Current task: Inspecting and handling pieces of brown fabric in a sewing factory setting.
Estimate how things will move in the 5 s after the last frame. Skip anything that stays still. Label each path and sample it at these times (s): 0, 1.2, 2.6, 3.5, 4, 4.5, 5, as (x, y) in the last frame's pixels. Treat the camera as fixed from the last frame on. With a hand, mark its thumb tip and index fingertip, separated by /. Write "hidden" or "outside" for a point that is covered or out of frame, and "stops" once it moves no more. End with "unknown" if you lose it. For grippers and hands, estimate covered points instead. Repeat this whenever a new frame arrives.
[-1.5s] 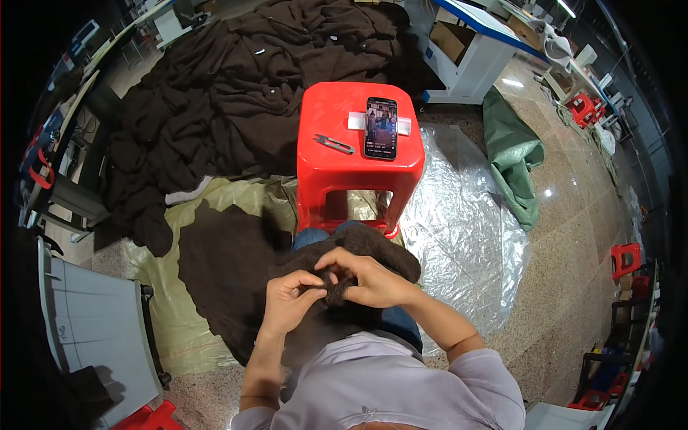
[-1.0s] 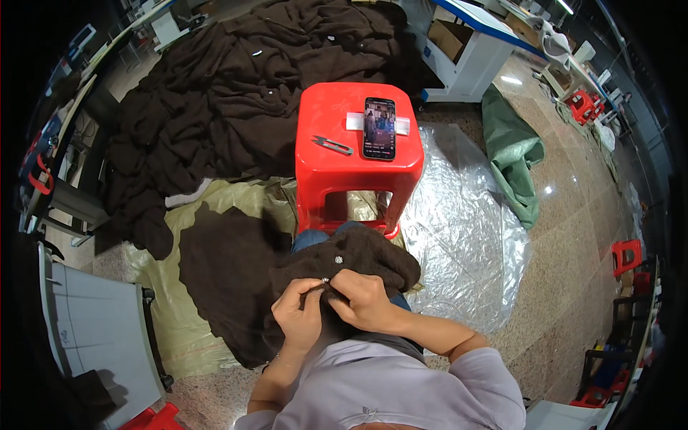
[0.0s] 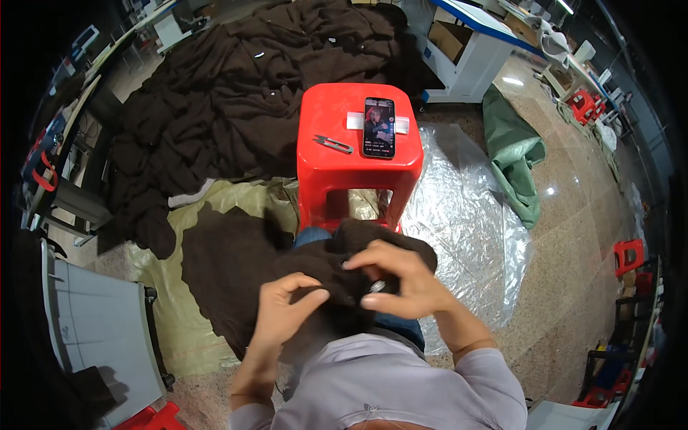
brown buttoned knit cardigan: (342, 282) (347, 264) (348, 267) (345, 272) (341, 272) (343, 270) (338, 278)
left hand: (321, 295)/(317, 290) (318, 279)/(320, 268) (327, 273)/(330, 268) (323, 279)/(318, 270) (321, 286)/(318, 279) (316, 272)/(317, 261) (324, 326)/(326, 320)
right hand: (370, 300)/(359, 269) (326, 283)/(338, 285) (346, 288)/(341, 277) (348, 281)/(337, 272) (339, 293)/(333, 282) (336, 278)/(331, 269) (352, 302)/(324, 264)

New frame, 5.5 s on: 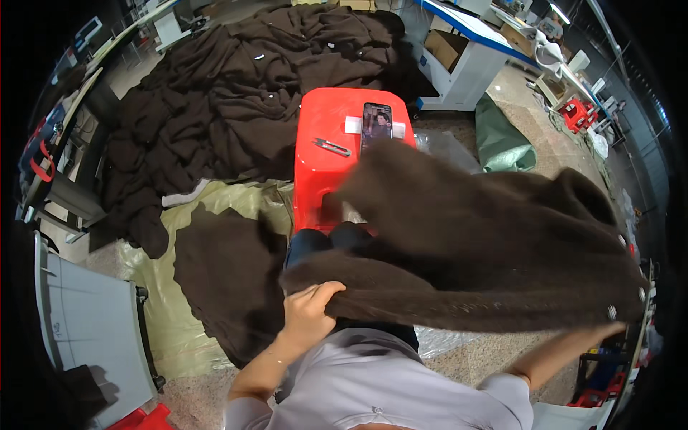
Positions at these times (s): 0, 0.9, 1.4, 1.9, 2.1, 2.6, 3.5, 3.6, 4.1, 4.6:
brown buttoned knit cardigan: (478, 253) (464, 189) (423, 163) stops
brown buttoned knit cardigan: (228, 274) (228, 274) (228, 274) (228, 274) (228, 274) (228, 274) (237, 275) (233, 277) (230, 273) (195, 309)
left hand: (339, 302)/(342, 290) (306, 305)/(300, 295) (268, 308)/(263, 304) (275, 317)/(276, 316) (271, 315)/(273, 314) (266, 321)/(263, 320) (265, 339)/(263, 343) (250, 329)/(246, 333) (222, 301)/(231, 293) (111, 392)/(93, 363)
right hand: (619, 274)/(623, 259) (508, 115)/(513, 105) (400, 228)/(400, 220) (399, 278)/(400, 275) (384, 294)/(385, 294) (377, 302)/(376, 301) (415, 299)/(411, 302) (420, 301)/(416, 302) (346, 279)/(343, 264) (226, 360)/(217, 341)

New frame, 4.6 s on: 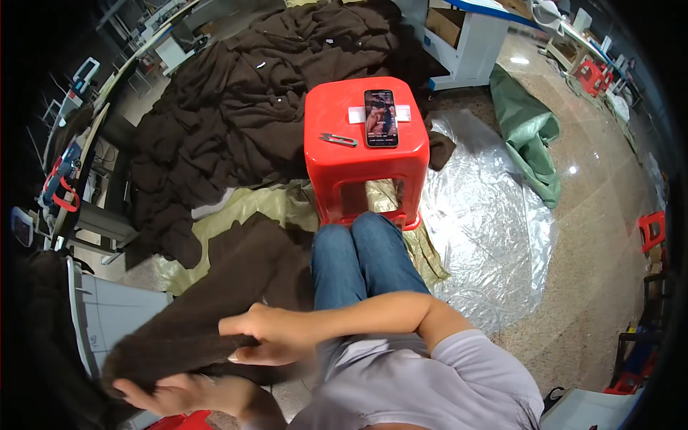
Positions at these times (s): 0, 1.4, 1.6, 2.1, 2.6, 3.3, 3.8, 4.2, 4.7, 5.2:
brown buttoned knit cardigan: (220, 312) (366, 274) (376, 281) (384, 272) (373, 276) (376, 275) (376, 273) (374, 269) stops
left hand: (134, 387)/(118, 362) (303, 242)/(304, 242) (298, 239)/(304, 235) (371, 263)/(359, 246) (354, 276)/(352, 268) (326, 272)/(325, 263) (317, 263)/(315, 260) (329, 278)/(333, 276) (323, 274)/(326, 269) (327, 283)/(325, 275)
right hand: (239, 354)/(231, 338) (519, 226)/(514, 227) (596, 198)/(591, 199) (468, 226)/(465, 224) (371, 310)/(361, 302) (343, 293)/(337, 283) (341, 288)/(329, 275) (344, 292)/(338, 283) (341, 285)/(336, 275) (340, 284)/(342, 275)

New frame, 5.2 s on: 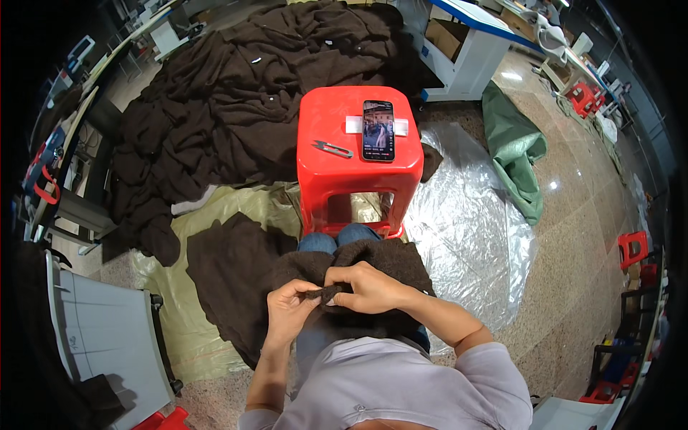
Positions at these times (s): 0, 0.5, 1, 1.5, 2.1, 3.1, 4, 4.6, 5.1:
brown buttoned knit cardigan: (357, 282) (359, 282) (358, 289) (357, 285) (357, 282) (358, 286) (358, 286) (343, 290) (342, 285)
left hand: (319, 296)/(317, 288) (323, 289)/(318, 275) (313, 286)/(311, 284) (310, 289)/(308, 282) (319, 297)/(318, 291) (316, 293)/(316, 283) (294, 282)/(296, 272) (315, 263)/(320, 262) (325, 268)/(325, 263)
right hand: (333, 300)/(335, 290) (332, 285)/(334, 278) (341, 274)/(343, 251) (333, 290)/(334, 281) (329, 289)/(333, 285) (327, 298)/(336, 288) (391, 252)/(387, 244) (379, 276)/(375, 266) (348, 281)/(342, 275)

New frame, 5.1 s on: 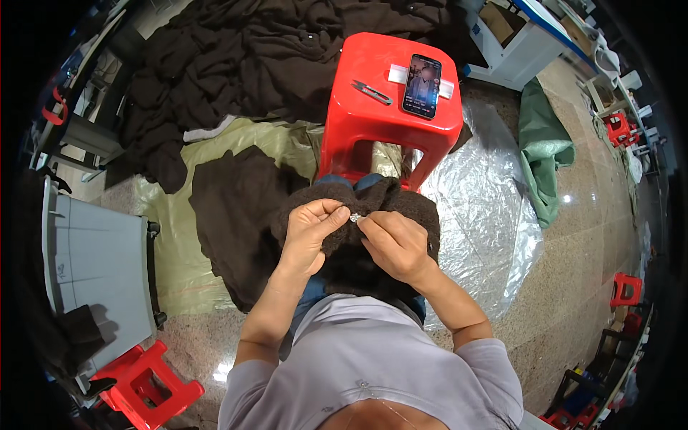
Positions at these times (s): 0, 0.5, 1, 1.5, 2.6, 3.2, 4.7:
left hand: (345, 212)/(346, 207) (341, 237)/(343, 231) (337, 229)/(337, 226) (308, 227)/(308, 224) (341, 236)/(341, 230) (335, 221)/(336, 213) (347, 228)/(343, 216)
right hand: (368, 230)/(364, 222) (361, 241)/(358, 229) (352, 237)/(362, 234) (387, 219)/(391, 207) (350, 227)/(358, 228) (339, 229)/(349, 231) (368, 236)/(363, 225)

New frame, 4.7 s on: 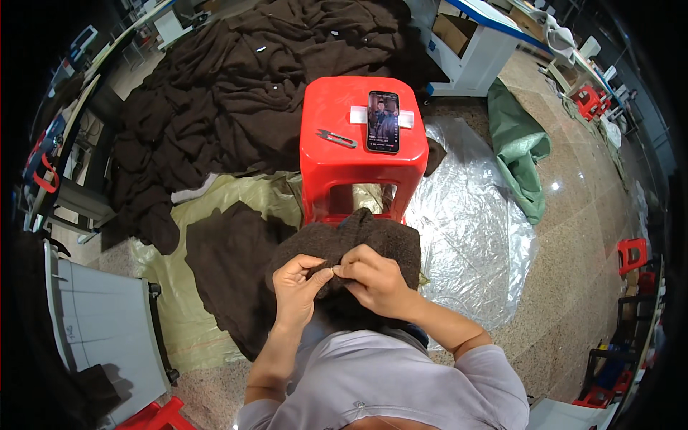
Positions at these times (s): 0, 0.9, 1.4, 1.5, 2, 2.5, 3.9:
left hand: (331, 273)/(325, 263) (332, 273)/(335, 259) (295, 274)/(294, 271) (316, 278)/(314, 274) (333, 284)/(334, 278) (295, 267)/(296, 256) (336, 284)/(332, 276)
right hand: (351, 277)/(344, 268) (351, 269)/(350, 265) (415, 259)/(399, 239) (392, 269)/(380, 238) (337, 273)/(346, 272) (361, 284)/(359, 262) (352, 282)/(347, 267)

